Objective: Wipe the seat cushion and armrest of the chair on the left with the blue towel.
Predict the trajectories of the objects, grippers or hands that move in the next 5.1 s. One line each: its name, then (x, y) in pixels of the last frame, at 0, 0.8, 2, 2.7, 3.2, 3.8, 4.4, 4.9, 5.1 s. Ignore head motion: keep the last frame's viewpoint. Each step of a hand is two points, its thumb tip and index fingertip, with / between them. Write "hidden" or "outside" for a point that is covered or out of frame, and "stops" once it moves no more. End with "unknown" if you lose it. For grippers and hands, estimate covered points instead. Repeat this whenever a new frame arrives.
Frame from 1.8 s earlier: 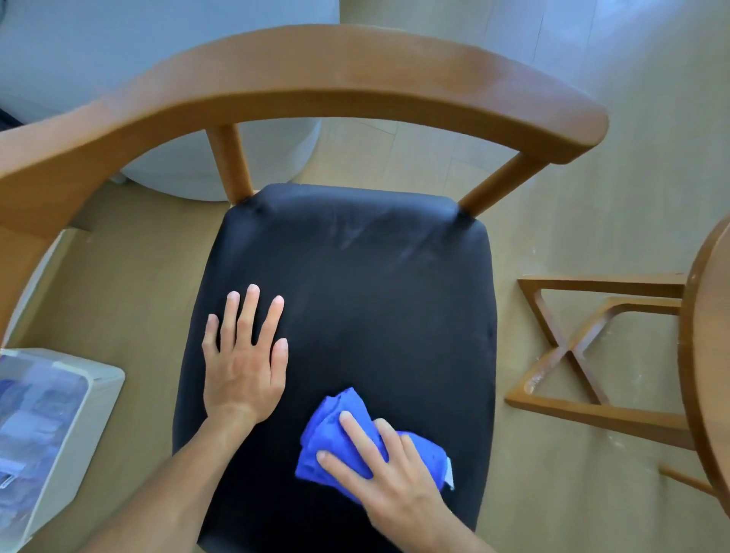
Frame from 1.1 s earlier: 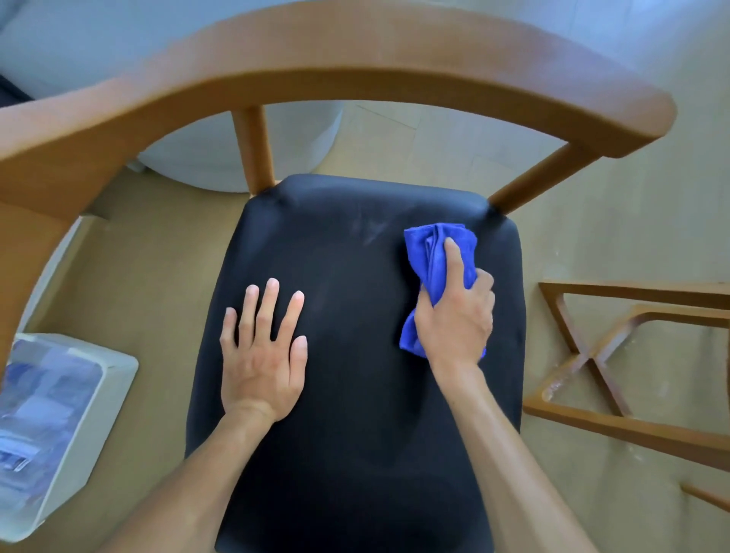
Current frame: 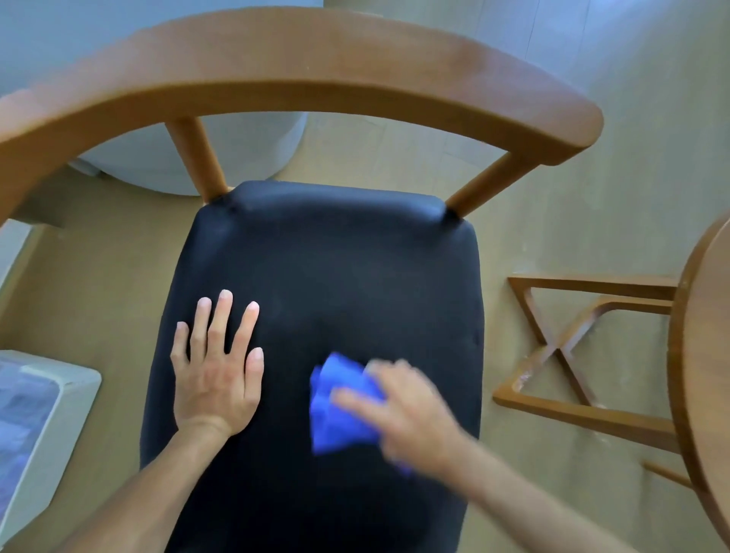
blue towel: (354, 408) (485, 308) (270, 378) (226, 285) outside outside hidden hidden hidden
left hand: (253, 348)/(245, 303) (254, 347)/(246, 302) (108, 324)/(121, 298) (83, 334)/(86, 316) (117, 336)/(118, 311) outside unknown
right hand: (384, 412)/(347, 387) (497, 301)/(500, 277) (281, 374)/(235, 348) (230, 271)/(194, 239) outside unknown

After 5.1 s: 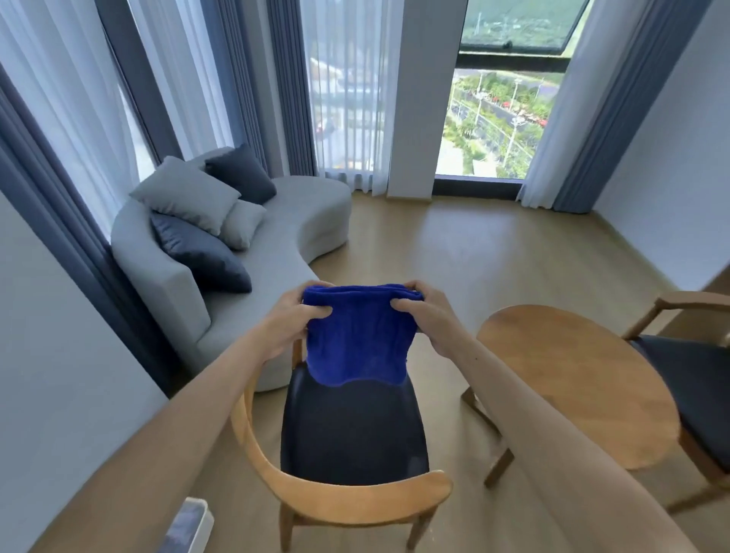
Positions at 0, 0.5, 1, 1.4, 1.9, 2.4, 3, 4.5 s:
blue towel: (359, 335) (390, 330) (394, 335) (399, 341) (374, 337) (361, 340) (354, 322) (282, 478)
left hand: (329, 313)/(339, 293) (358, 315)/(369, 294) (384, 306)/(388, 289) (393, 315)/(381, 297) (357, 302)/(359, 303) (341, 290)/(330, 303) (330, 296)/(335, 281) (249, 505)/(255, 480)
right hand: (394, 302)/(393, 293) (432, 307)/(421, 289) (427, 317)/(409, 286) (403, 289)/(394, 286) (401, 303)/(401, 298) (377, 299)/(379, 302) (360, 306)/(362, 276) (307, 456)/(317, 442)

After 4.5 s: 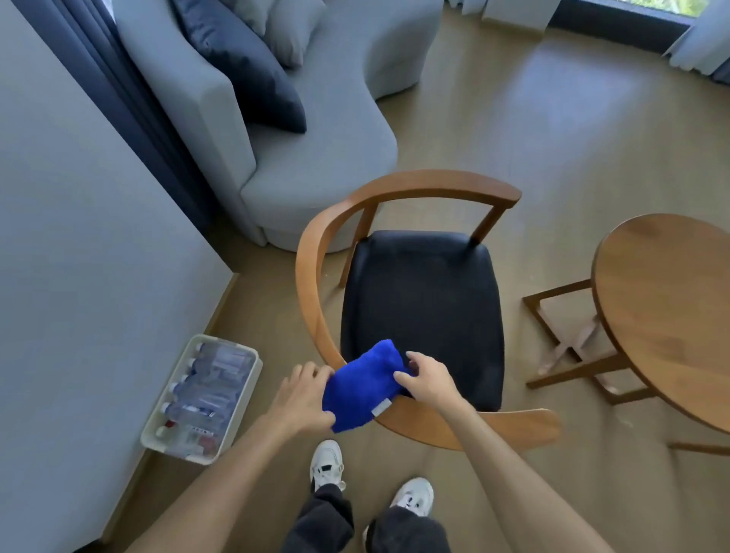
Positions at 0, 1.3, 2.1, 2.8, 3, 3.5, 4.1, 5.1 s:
blue towel: (365, 387) (323, 292) (319, 272) (330, 238) (319, 235) (347, 190) (461, 179) (457, 252)
left hand: (329, 412)/(332, 382) (328, 311)/(328, 299) (328, 275)/(330, 265) (335, 214)/(338, 211) (269, 197)/(291, 196) (328, 206)/(316, 203) (337, 204)/(321, 209) (345, 197)/(327, 202)
right hand: (397, 370)/(405, 351) (345, 347)/(347, 371) (346, 351)/(346, 375) (350, 242)/(355, 229) (299, 219)/(321, 206) (336, 203)/(337, 191) (450, 169)/(461, 161) (448, 246)/(465, 233)

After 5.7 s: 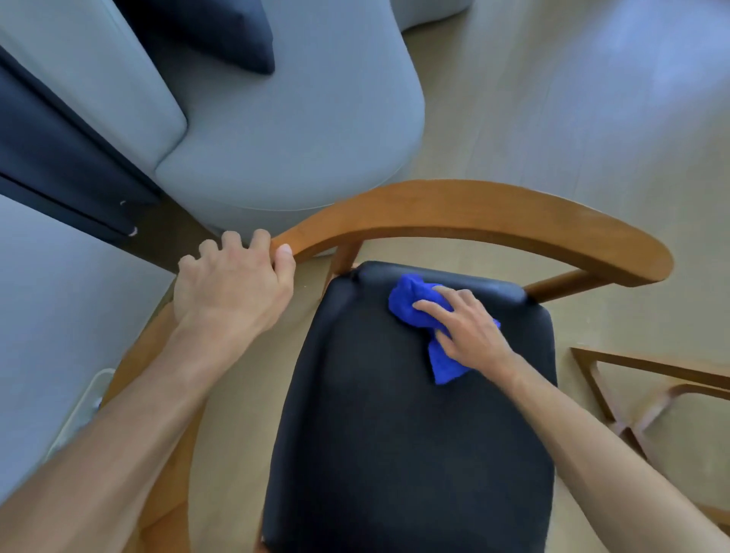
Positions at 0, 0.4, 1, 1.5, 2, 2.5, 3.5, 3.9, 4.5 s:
blue towel: (439, 325) (358, 497) (308, 374) (465, 404) outside outside hidden hidden hidden
left hand: (282, 242)/(254, 244) (281, 243)/(249, 242) (281, 241)/(256, 244) (283, 240)/(253, 233) (279, 281)/(276, 242) (560, 537)/(589, 454) unknown
right hand: (445, 326)/(425, 301) (373, 511)/(343, 488) (308, 380)/(293, 359) (481, 409)/(454, 379) outside outside unknown

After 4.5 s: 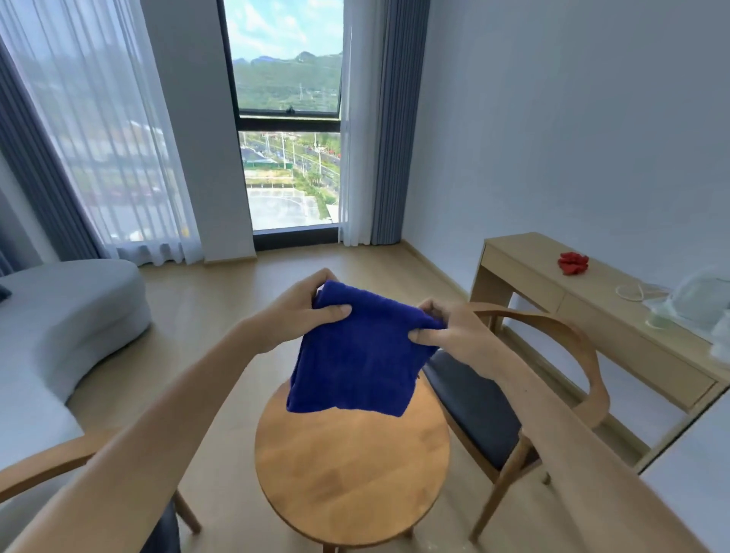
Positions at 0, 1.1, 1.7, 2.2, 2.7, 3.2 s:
blue towel: (362, 351) (433, 299) (402, 350) (379, 423) (354, 427) (353, 427)
left hand: (352, 305)/(343, 301) (390, 284)/(389, 277) (364, 344)/(360, 342) (347, 422)/(344, 424) (328, 416)/(324, 416) (312, 424)/(311, 422)
right hand: (407, 335)/(407, 322) (455, 276)/(452, 271) (425, 326)/(420, 322) (404, 403)/(400, 401) (370, 403)/(367, 402) (387, 405)/(385, 405)

